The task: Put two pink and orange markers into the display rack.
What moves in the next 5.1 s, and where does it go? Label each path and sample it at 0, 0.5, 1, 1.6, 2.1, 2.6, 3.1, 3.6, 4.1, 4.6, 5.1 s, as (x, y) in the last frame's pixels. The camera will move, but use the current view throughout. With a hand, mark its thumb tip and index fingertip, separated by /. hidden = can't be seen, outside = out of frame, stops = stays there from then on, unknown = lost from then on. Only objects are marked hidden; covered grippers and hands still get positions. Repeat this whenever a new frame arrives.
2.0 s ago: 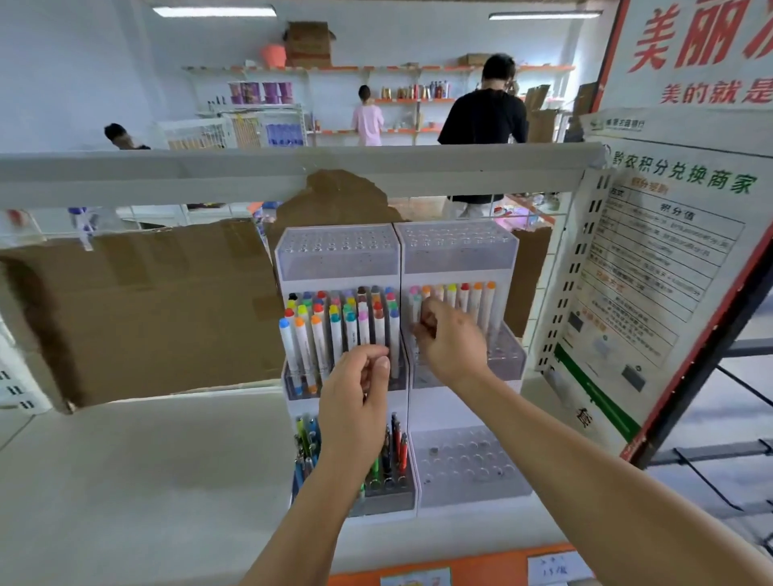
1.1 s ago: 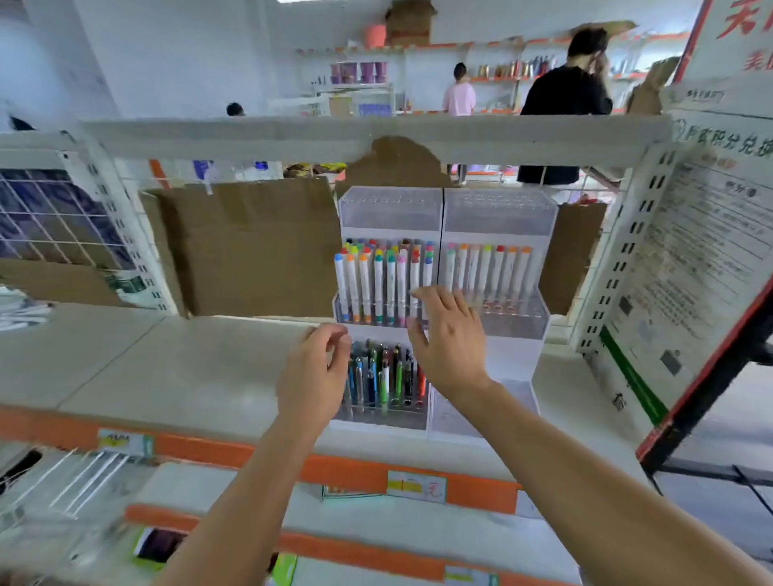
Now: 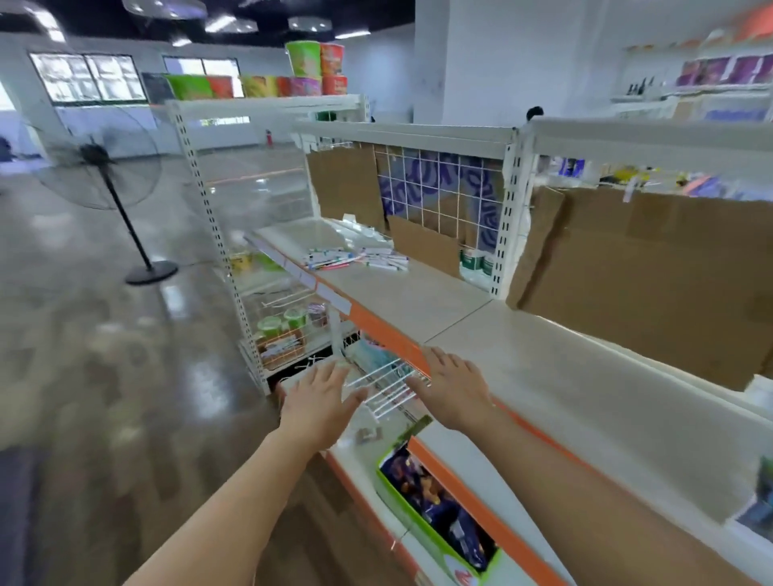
white marker with grey cap: hidden hidden hidden (390, 262) (393, 264) (411, 251) (431, 254) (477, 290) (551, 382) outside outside
white marker with green cap: hidden hidden (381, 264) (381, 264) (386, 268) (388, 257) (406, 250) (437, 264) (504, 323) (645, 462) outside
left hand: (366, 385)/(348, 362) (332, 331)/(319, 319) (351, 281)/(342, 276) (364, 262)/(371, 257) (377, 263)/(384, 260) (377, 256)/(379, 258) (396, 252)/(400, 254) (427, 268)/(429, 271) (494, 330)/(491, 331) (624, 470)/(617, 477) outside
right hand: (408, 372)/(421, 341) (369, 308)/(381, 294) (380, 268)/(392, 261) (400, 264)/(400, 260) (400, 264)/(402, 263) (415, 252)/(414, 247) (434, 249)/(434, 253) (477, 296)/(483, 293) (552, 397)/(545, 396) outside outside

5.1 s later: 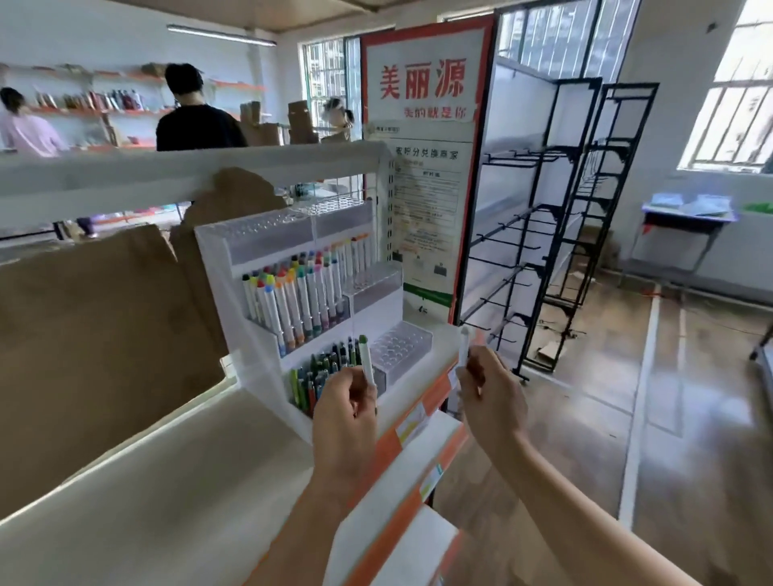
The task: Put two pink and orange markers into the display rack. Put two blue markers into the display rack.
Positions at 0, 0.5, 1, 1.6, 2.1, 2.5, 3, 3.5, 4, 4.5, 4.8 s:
white marker with grey cap: (463, 354) (424, 278) (383, 232) (343, 264) (343, 270) (343, 270) (343, 270) (343, 270) (343, 270) hidden hidden
white marker with green cap: (366, 362) (353, 305) (354, 290) (346, 287) (349, 269) (363, 231) (349, 268) (356, 263) (356, 263) hidden hidden
left hand: (369, 382)/(378, 383) (362, 318)/(364, 322) (364, 300)/(368, 303) (357, 295)/(357, 294) (361, 283)/(361, 279) (362, 282)/(359, 275) (356, 289)/(355, 282) (356, 309)/(347, 306) (326, 394)/(296, 403) outside unknown
right hand: (461, 364)/(464, 361) (423, 281)/(427, 286) (380, 234)/(388, 236) (344, 263)/(344, 260) (354, 257)/(355, 261) (362, 223)/(367, 231) (345, 258)/(355, 263) (360, 266)/(355, 258) (339, 358)/(324, 353) outside/(144, 565) outside

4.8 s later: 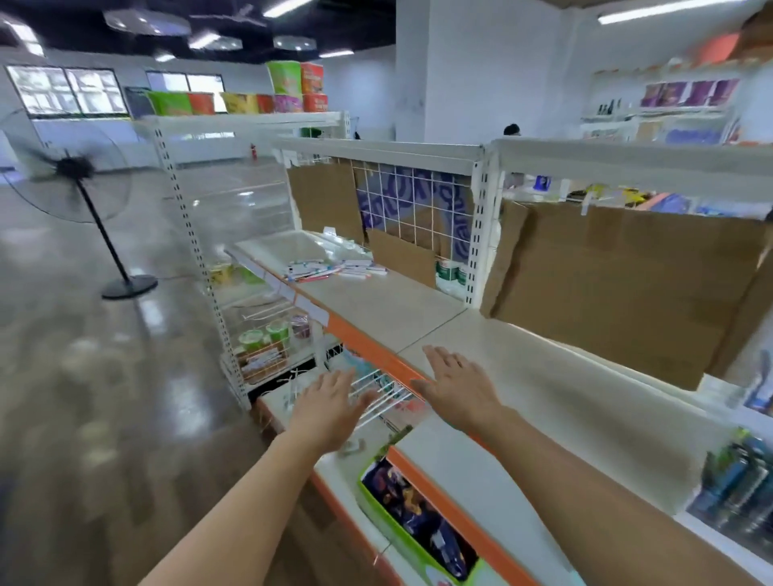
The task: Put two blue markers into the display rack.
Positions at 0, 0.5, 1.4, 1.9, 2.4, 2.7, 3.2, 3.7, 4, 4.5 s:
white marker with pink cap: hidden hidden (347, 272) (347, 272) (347, 272) (358, 283) (375, 261) (380, 253) (386, 262) (419, 292)
white marker with orange cap: hidden hidden (355, 274) (355, 274) (363, 270) (368, 268) (378, 263) (395, 265) (409, 280) (435, 338)
left hand: (376, 389)/(354, 365) (311, 362)/(298, 345) (329, 285)/(323, 276) (335, 268)/(336, 260) (336, 268)/(339, 261) (348, 275)/(357, 267) (366, 266)/(360, 271) (369, 260)/(372, 262) (374, 269)/(378, 268) (404, 296)/(392, 302)
right hand: (414, 375)/(426, 342) (333, 345)/(348, 321) (344, 274)/(356, 266) (354, 271)/(360, 267) (360, 279)/(364, 275) (368, 280)/(369, 279) (369, 264)/(371, 265) (398, 261)/(395, 261) (409, 284)/(403, 278) (436, 340)/(435, 334)

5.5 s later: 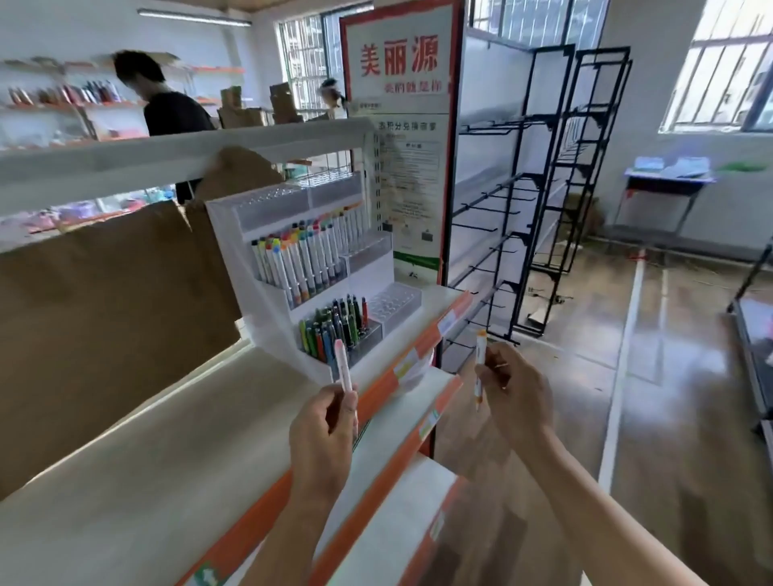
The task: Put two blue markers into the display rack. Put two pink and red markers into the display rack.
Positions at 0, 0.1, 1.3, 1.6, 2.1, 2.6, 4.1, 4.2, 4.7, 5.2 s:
white marker with pink cap: (344, 370) (350, 338) (355, 236) (359, 233) (355, 235) (355, 232) (357, 229) (355, 230) (365, 221) (365, 221)
white marker with orange cap: (479, 366) (473, 340) (378, 197) (360, 211) (352, 215) (360, 225) stops
left hand: (351, 392)/(361, 404) (358, 355)/(365, 366) (358, 253)/(357, 262) (361, 250)/(366, 259) (361, 250)/(364, 258) (362, 247)/(365, 248) (357, 256)/(352, 255) (360, 254)/(354, 253) (336, 291)/(323, 294) (278, 459)/(242, 491)
right hand: (478, 371)/(477, 366) (472, 344)/(476, 344) (372, 198)/(377, 200) (354, 210)/(359, 212) (344, 213)/(354, 214) (354, 220)/(361, 223) (353, 222)/(353, 220) (355, 228)/(353, 224) (344, 267)/(328, 260) (299, 386)/(258, 376)

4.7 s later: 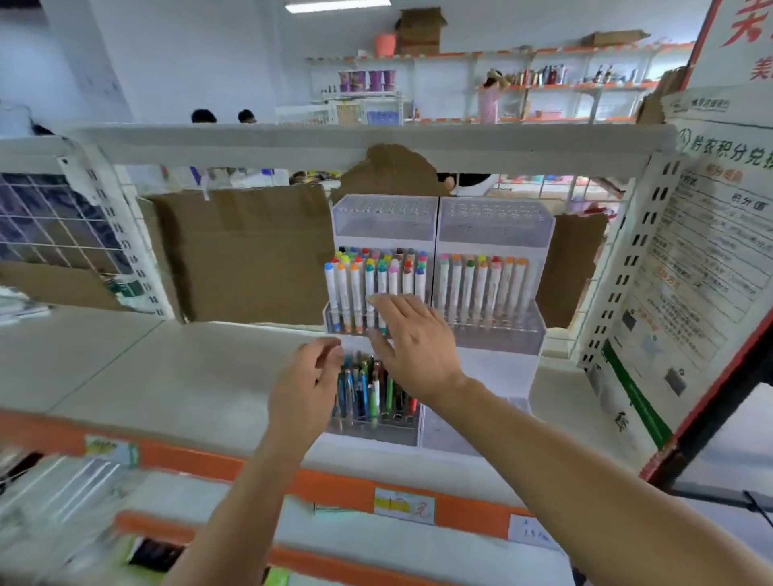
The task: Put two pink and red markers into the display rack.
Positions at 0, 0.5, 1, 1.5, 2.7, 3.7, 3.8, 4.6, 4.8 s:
left hand: (333, 347)/(337, 340) (97, 433)/(92, 427) outside outside outside outside outside outside outside
right hand: (370, 327)/(370, 308) (205, 400)/(212, 363) outside/(1, 389) outside outside outside outside outside outside

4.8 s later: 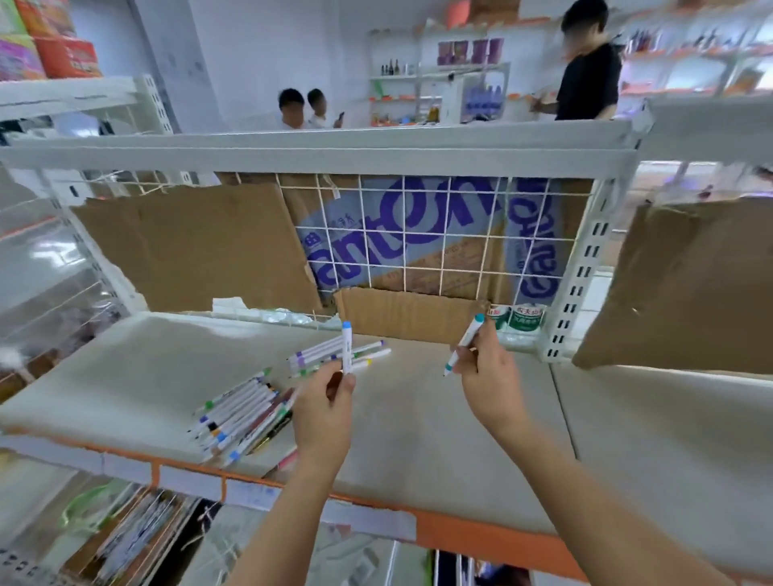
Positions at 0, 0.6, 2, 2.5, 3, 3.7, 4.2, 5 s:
white marker with blue cap: (347, 349) (524, 381) outside outside outside outside outside outside
white marker with teal cap: (464, 344) (743, 460) outside outside outside outside outside outside
left hand: (346, 373)/(352, 377) (516, 405)/(523, 405) outside outside outside outside outside outside
right hand: (457, 346)/(463, 341) (739, 457)/(739, 461) outside outside outside outside outside outside

